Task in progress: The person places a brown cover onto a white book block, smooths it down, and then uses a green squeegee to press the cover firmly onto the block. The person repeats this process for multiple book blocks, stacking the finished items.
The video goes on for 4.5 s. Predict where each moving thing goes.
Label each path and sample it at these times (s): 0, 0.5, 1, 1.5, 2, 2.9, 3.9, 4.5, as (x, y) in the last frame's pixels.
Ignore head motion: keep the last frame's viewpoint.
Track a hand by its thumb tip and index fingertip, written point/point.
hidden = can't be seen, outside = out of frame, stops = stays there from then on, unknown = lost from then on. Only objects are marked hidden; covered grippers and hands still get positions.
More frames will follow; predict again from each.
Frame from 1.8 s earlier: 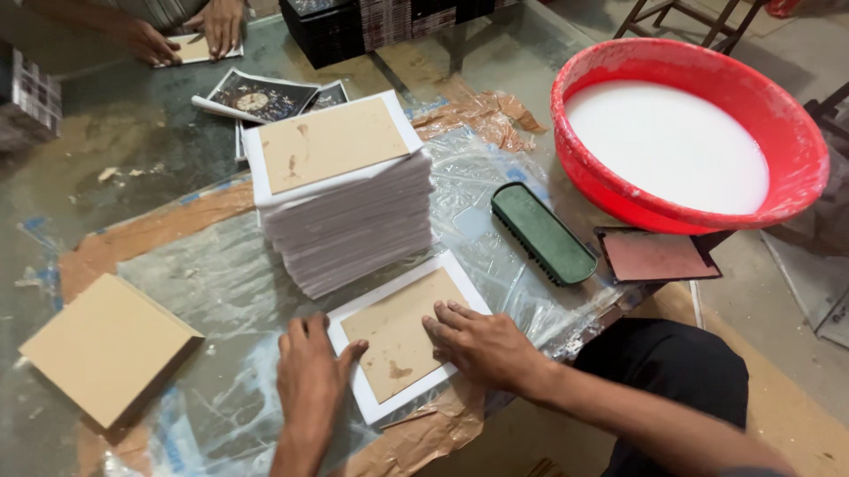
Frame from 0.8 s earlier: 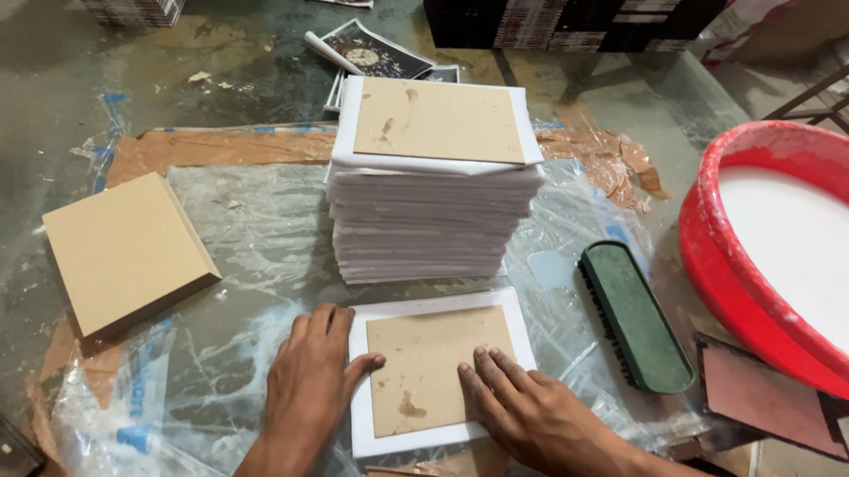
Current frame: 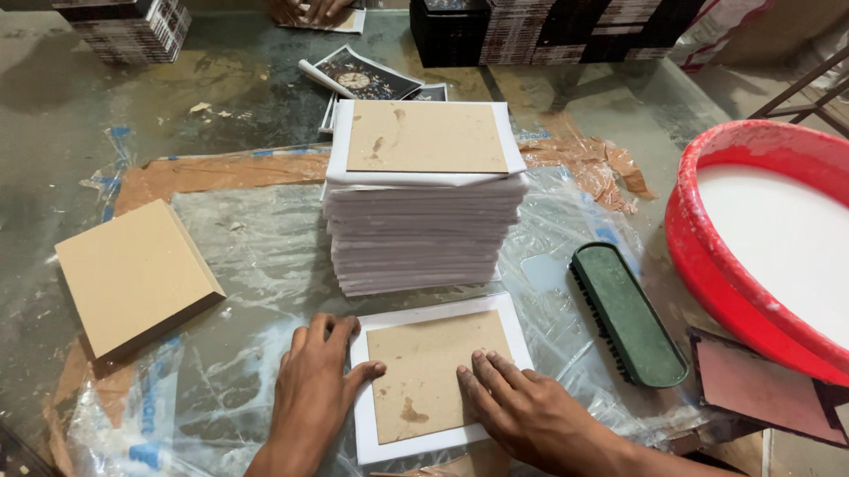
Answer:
brown board on white sheet: (438, 375) (439, 380) (435, 380) (437, 376) (435, 372) (436, 387) (437, 319) (429, 134)
green brush: (627, 314) (627, 314) (627, 314) (627, 314) (627, 314) (627, 314) (627, 314) (629, 284)
left hand: (385, 370)/(356, 319) (383, 375)/(351, 320) (353, 334)/(346, 332) (362, 335)/(352, 330) (409, 420)/(392, 355) (399, 421)/(360, 317) (385, 330)/(365, 283) (362, 138)/(367, 138)
right hand: (493, 409)/(471, 366) (494, 414)/(470, 368) (496, 410)/(466, 371) (496, 411)/(470, 368) (493, 408)/(469, 365) (488, 421)/(469, 374) (544, 352)/(532, 319) (641, 310)/(628, 286)

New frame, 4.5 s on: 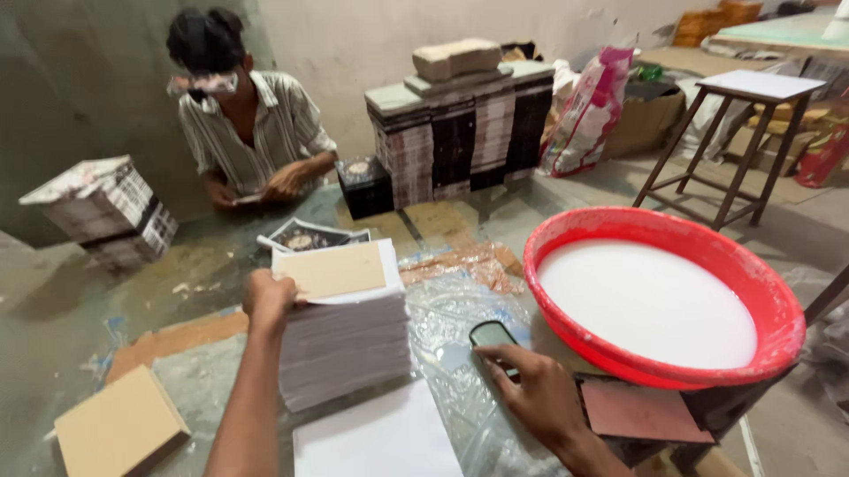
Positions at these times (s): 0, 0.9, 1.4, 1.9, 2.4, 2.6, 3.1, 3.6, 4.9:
brown cover board: (117, 427) (117, 427) (117, 427) (117, 427) (104, 446) (110, 432) (256, 378) (373, 456) (359, 463)
green brush: (496, 348) (377, 429) (488, 397) outside (507, 369) (525, 370) stops
left hand: (285, 285)/(291, 284) outside/(313, 447) outside outside/(467, 456) (171, 440)/(141, 464) (198, 425)/(154, 439) outside/(230, 446) outside outside/(294, 437)
right hand: (488, 365)/(477, 349) (349, 453)/(361, 394) (458, 388)/(478, 346) outside/(267, 425) (494, 373)/(500, 347) (476, 384)/(473, 359) (430, 429)/(407, 434) (434, 476)/(448, 426) outside/(434, 444)

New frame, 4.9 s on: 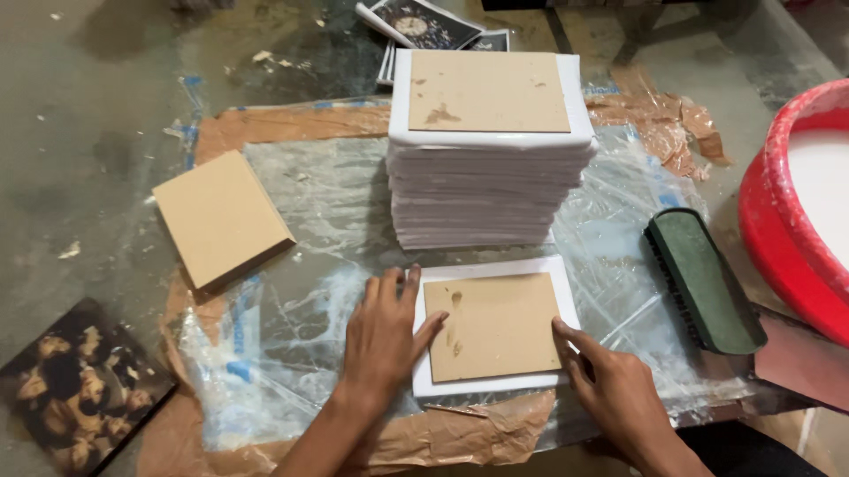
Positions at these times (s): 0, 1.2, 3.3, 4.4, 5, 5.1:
brown cover board: (492, 327) (487, 312) (487, 298) (488, 327) stops
left hand: (441, 323)/(418, 277) (437, 315)/(409, 268) (405, 286)/(405, 288) (420, 283)/(412, 282) (429, 296)/(416, 285) (439, 320)/(424, 294)
right hand: (570, 365)/(560, 322) (508, 317)/(505, 309) unknown

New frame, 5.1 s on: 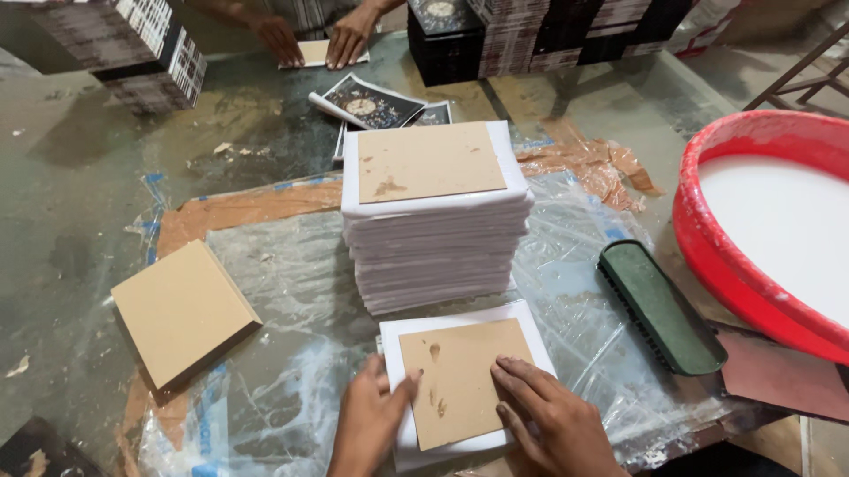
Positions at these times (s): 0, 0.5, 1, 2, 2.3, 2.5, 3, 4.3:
brown cover board: (467, 382) (465, 377) (460, 381) (391, 366) (398, 206) (428, 152) (422, 160) (444, 162)
white paper sheet: (464, 384) (466, 381) (461, 384) (392, 370) (399, 209) (436, 159) (430, 168) (446, 168)
left hand: (416, 379)/(399, 354) (439, 421)/(394, 345) (429, 419)/(386, 354) (338, 403)/(308, 354) (340, 262)/(310, 208) (370, 174)/(359, 133) (373, 181)/(363, 145) (427, 445)/(408, 348)
right hand: (503, 407)/(497, 369) (506, 404)/(500, 367) (505, 411)/(499, 370) (613, 351)/(601, 319) (643, 338)/(630, 310) (646, 329)/(637, 299) (648, 322)/(640, 293) (620, 330)/(622, 288)

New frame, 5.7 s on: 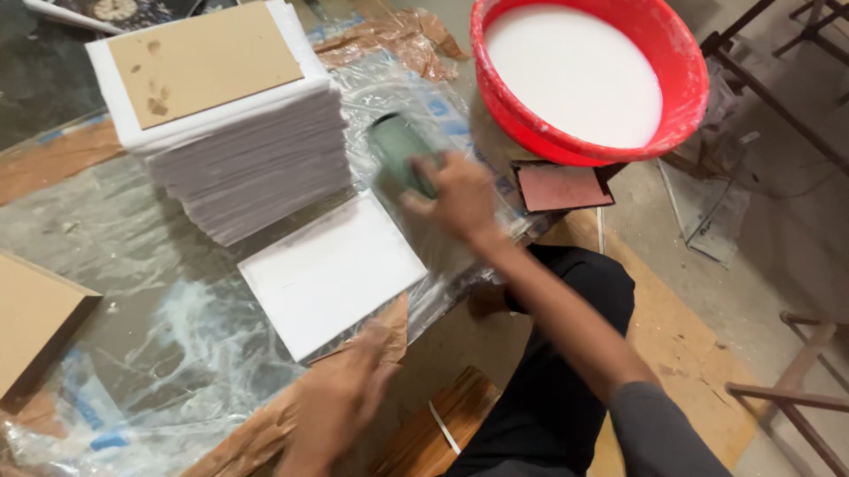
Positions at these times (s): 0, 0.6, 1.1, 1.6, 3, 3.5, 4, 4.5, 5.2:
pink card with dark edges: (561, 187) (565, 190) (530, 253) (494, 244) (578, 165) (438, 251) (227, 295) (528, 190) (600, 188)
left hand: (389, 370)/(380, 327) (265, 362)/(244, 328) (250, 364)/(229, 332) (259, 367)/(238, 332) (172, 388)/(146, 360) outside outside outside outside/(55, 465)
right hand: (398, 205)/(405, 170) (572, 193)/(567, 221) (538, 254)/(526, 265) (504, 236)/(504, 253) (581, 161)/(595, 183) (438, 262)/(437, 260) (226, 324)/(215, 307) (548, 196)/(531, 191) (491, 170)/(501, 149)

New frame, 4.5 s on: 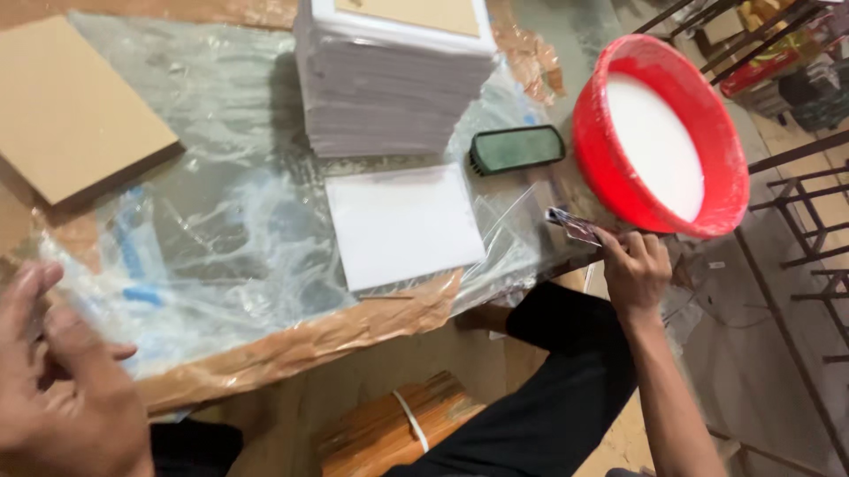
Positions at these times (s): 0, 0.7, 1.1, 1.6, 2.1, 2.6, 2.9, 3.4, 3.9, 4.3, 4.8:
green brush: (517, 150) (517, 150) (515, 155) (316, 211) (396, 206) (552, 159) (516, 162) (549, 185) (511, 174) (505, 178) (558, 189)
pink card with dark edges: (578, 228) (637, 251) (617, 242) stops
brown cover board: (77, 109) (77, 109) (77, 109) (77, 109) (77, 109) (77, 109) (36, 104) (39, 90) (47, 90) (69, 72) (43, 71)
left hand: (57, 316)/(38, 279) (124, 291)/(128, 265) (136, 289)/(140, 259) outside (10, 307)/(7, 288) (123, 155)/(77, 160) (146, 125)/(110, 148) (141, 132)/(75, 153) (144, 126)/(81, 141) (137, 120)/(88, 136) (110, 97)/(77, 116)
right hand: (611, 235)/(600, 225) (571, 195)/(581, 182) (488, 147)/(524, 136) (322, 240)/(320, 161) (399, 247)/(386, 183) (534, 184)/(549, 139) (493, 195)/(498, 154) (529, 206)/(538, 170) (492, 203)/(496, 163) (493, 215)/(497, 176) (532, 213)/(541, 180)

